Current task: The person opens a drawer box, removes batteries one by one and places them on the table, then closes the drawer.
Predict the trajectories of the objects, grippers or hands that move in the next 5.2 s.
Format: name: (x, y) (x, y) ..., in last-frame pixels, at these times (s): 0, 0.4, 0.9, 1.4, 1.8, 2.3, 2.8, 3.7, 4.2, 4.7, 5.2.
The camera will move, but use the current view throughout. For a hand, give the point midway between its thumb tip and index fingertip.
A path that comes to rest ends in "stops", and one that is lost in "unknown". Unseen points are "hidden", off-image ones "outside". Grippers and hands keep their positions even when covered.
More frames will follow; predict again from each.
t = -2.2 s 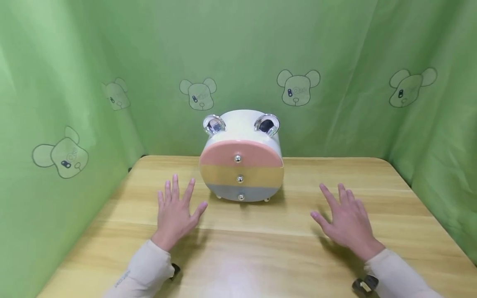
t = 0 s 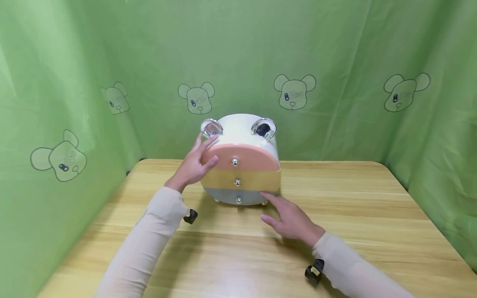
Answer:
left hand: (231, 145) (233, 143) (235, 138) (237, 139) stops
right hand: (273, 203) (267, 201) (258, 201) (251, 201) (248, 201) (249, 200) (250, 199) (248, 200) (248, 200) (248, 200) (247, 196)

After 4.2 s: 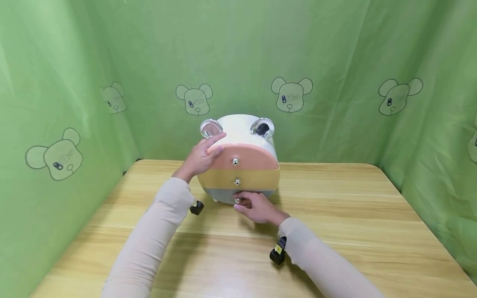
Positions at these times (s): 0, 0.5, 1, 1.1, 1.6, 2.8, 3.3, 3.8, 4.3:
right hand: (245, 201) (245, 201) (244, 197) (244, 193) (247, 168) (244, 161) (245, 165) (245, 168) (244, 175)

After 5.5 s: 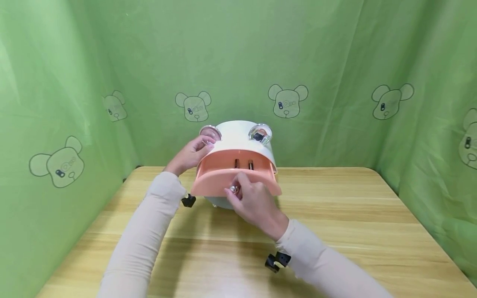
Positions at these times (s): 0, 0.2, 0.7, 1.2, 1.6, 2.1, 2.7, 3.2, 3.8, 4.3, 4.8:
right hand: (243, 188) (242, 190) (241, 194) (240, 197) (241, 198) (243, 197) (243, 195) (241, 193) (246, 176) (255, 161) (259, 169)

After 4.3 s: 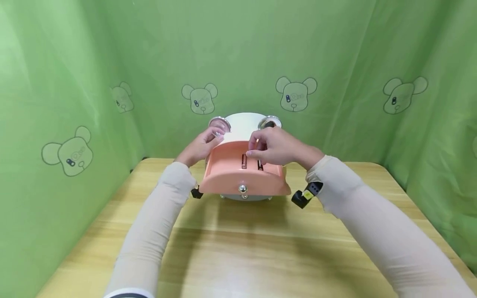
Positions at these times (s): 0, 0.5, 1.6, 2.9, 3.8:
right hand: (262, 155) (265, 163) (268, 173) (268, 174) (269, 165)

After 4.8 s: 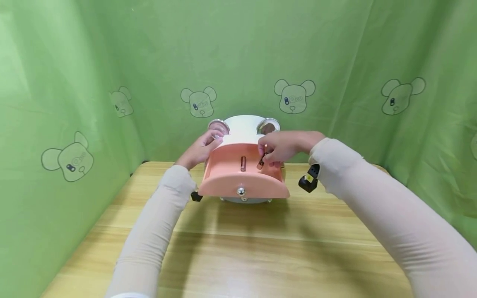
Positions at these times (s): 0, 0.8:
black and copper battery: (262, 161) (272, 153)
right hand: (276, 160) (284, 154)

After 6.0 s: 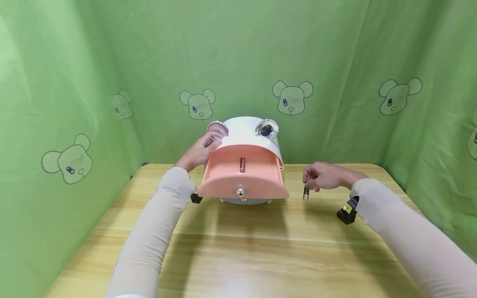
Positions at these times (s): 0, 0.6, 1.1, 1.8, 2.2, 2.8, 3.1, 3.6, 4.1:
black and copper battery: (306, 191) (308, 200) (310, 209) (309, 216) (308, 218) stops
right hand: (316, 185) (319, 194) (321, 201) (319, 207) (318, 209) stops

